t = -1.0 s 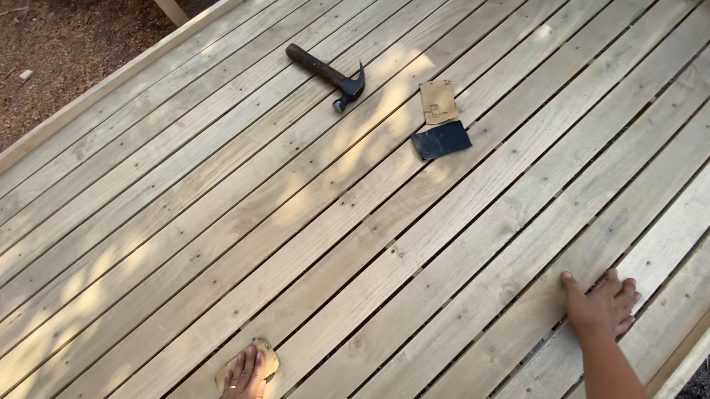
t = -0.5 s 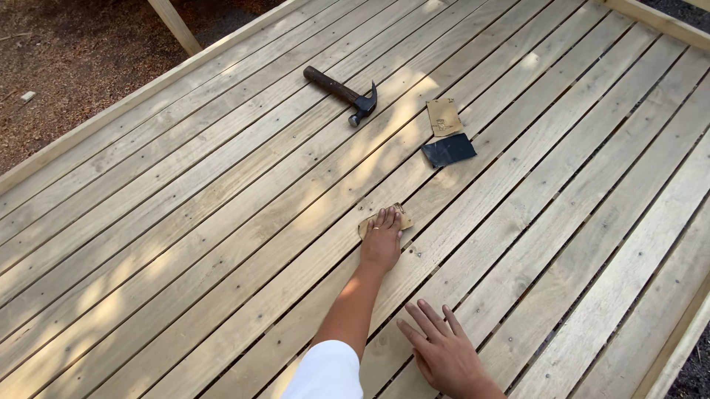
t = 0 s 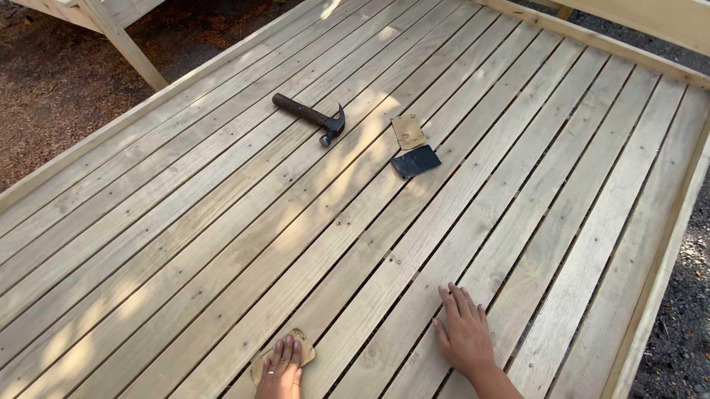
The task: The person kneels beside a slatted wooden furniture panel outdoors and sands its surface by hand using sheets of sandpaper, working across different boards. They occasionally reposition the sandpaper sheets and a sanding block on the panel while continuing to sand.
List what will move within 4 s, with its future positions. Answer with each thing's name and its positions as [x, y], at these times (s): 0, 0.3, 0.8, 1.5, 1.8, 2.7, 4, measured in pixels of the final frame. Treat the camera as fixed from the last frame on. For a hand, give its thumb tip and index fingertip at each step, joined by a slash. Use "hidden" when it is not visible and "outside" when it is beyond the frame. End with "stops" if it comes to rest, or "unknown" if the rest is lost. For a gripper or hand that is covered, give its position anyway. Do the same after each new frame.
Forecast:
folded tan sandpaper with black grit side: [283, 356] [358, 243] [280, 375] [361, 274] [345, 292] [408, 183] [429, 200]
left hand: [303, 362]/[301, 331] [374, 247]/[371, 225] [308, 355]/[304, 335] [376, 284]/[377, 262] [359, 304]/[360, 279] [376, 172]/[402, 168] [343, 236]/[327, 214]
right hand: [437, 319]/[443, 284] [412, 312]/[418, 273] [443, 325]/[453, 290] [459, 320]/[464, 286] [445, 309]/[448, 280] [427, 169]/[421, 159] [428, 216]/[422, 198]

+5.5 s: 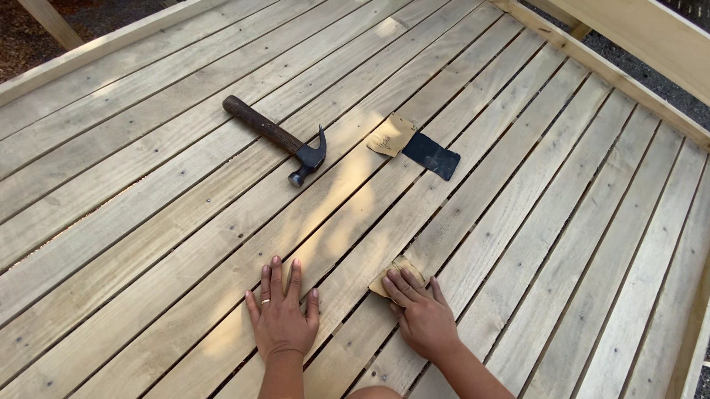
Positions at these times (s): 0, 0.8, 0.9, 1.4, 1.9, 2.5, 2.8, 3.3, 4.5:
folded tan sandpaper with black grit side: [397, 279] [438, 218] [415, 279] [446, 213] [439, 206] [445, 201] [431, 257] [441, 245] [440, 235]
left hand: [313, 291]/[296, 258] [295, 295]/[280, 264] [296, 297]/[280, 265] [298, 290]/[284, 257] [301, 292]/[285, 262] [351, 271]/[331, 242] [348, 270]/[327, 242] [343, 264]/[323, 238] [346, 269]/[325, 243]
right hand: [394, 306]/[384, 275] [425, 241]/[428, 217] [406, 303]/[404, 270] [434, 231]/[436, 210] [427, 224]/[430, 202] [432, 219]/[437, 198] [427, 280]/[424, 253] [436, 266]/[432, 241] [435, 255]/[430, 230]

